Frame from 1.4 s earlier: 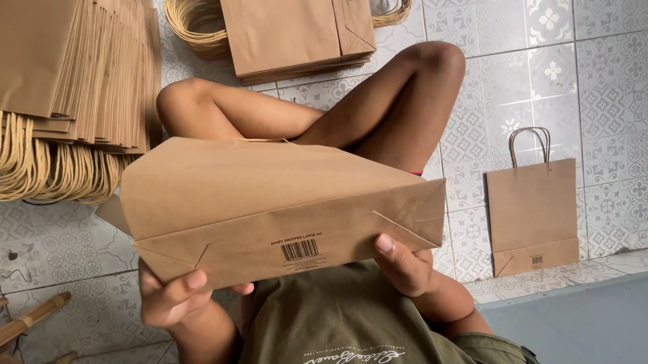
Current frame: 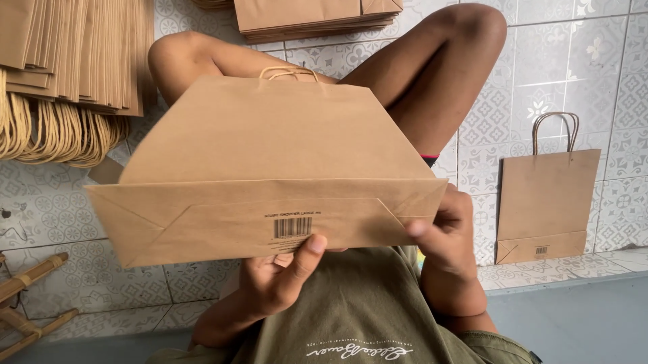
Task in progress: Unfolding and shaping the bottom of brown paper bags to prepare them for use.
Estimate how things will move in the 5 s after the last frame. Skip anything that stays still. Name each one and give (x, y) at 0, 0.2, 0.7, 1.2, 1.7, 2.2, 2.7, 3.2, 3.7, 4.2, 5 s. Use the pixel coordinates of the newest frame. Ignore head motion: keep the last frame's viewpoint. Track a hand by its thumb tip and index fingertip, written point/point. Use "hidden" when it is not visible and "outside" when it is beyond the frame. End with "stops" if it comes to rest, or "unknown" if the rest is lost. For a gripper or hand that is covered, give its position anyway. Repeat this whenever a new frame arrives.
brown paper bag with handles: (273, 170) (290, 165) (278, 169) (282, 172) (276, 174) (279, 173) (280, 180) (290, 186) (281, 181) (280, 185) (288, 181)
left hand: (317, 245)/(318, 261) (336, 234)/(336, 199) (331, 238)/(322, 245) (338, 238)/(328, 254) (334, 240)/(322, 253) (328, 249)/(339, 228) (329, 257)/(328, 266) (346, 263)/(340, 271) (324, 259)/(335, 254) (329, 255)/(319, 270) (340, 254)/(336, 212)
right hand: (411, 227)/(416, 228) (374, 214)/(390, 229) (463, 228)/(449, 174) (411, 263)/(392, 200) (438, 216)/(445, 162) (425, 225)/(417, 180) (433, 235)/(425, 187) (449, 225)/(436, 179) (435, 260)/(426, 188) (433, 249)/(429, 184) (397, 230)/(390, 203)

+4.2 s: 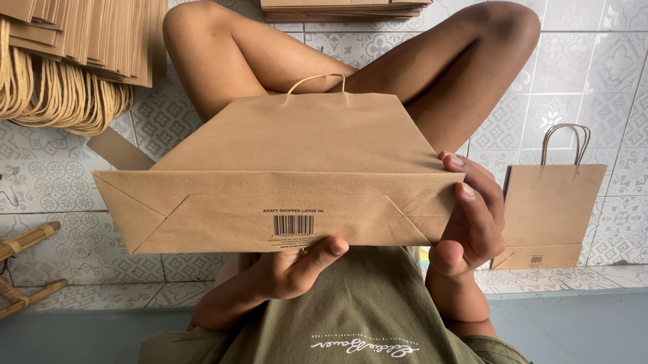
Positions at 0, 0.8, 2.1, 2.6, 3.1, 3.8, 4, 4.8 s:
brown paper bag with handles: (294, 174) (302, 171) (329, 160) (375, 149) (368, 147) (339, 172) (360, 153) (306, 158)
left hand: (338, 252)/(326, 266) (349, 251)/(349, 207) (375, 231)/(378, 208) (312, 221)/(323, 219) (262, 210)/(279, 183) (270, 253)/(272, 258) (270, 239)/(291, 197) (295, 188)/(304, 149)
right hand: (450, 255)/(452, 187) (412, 232)/(407, 203) (456, 233)/(430, 200) (499, 187)/(478, 178) (477, 199)/(462, 184) (449, 135)/(417, 135) (432, 162)/(436, 127) (373, 185)/(372, 174)

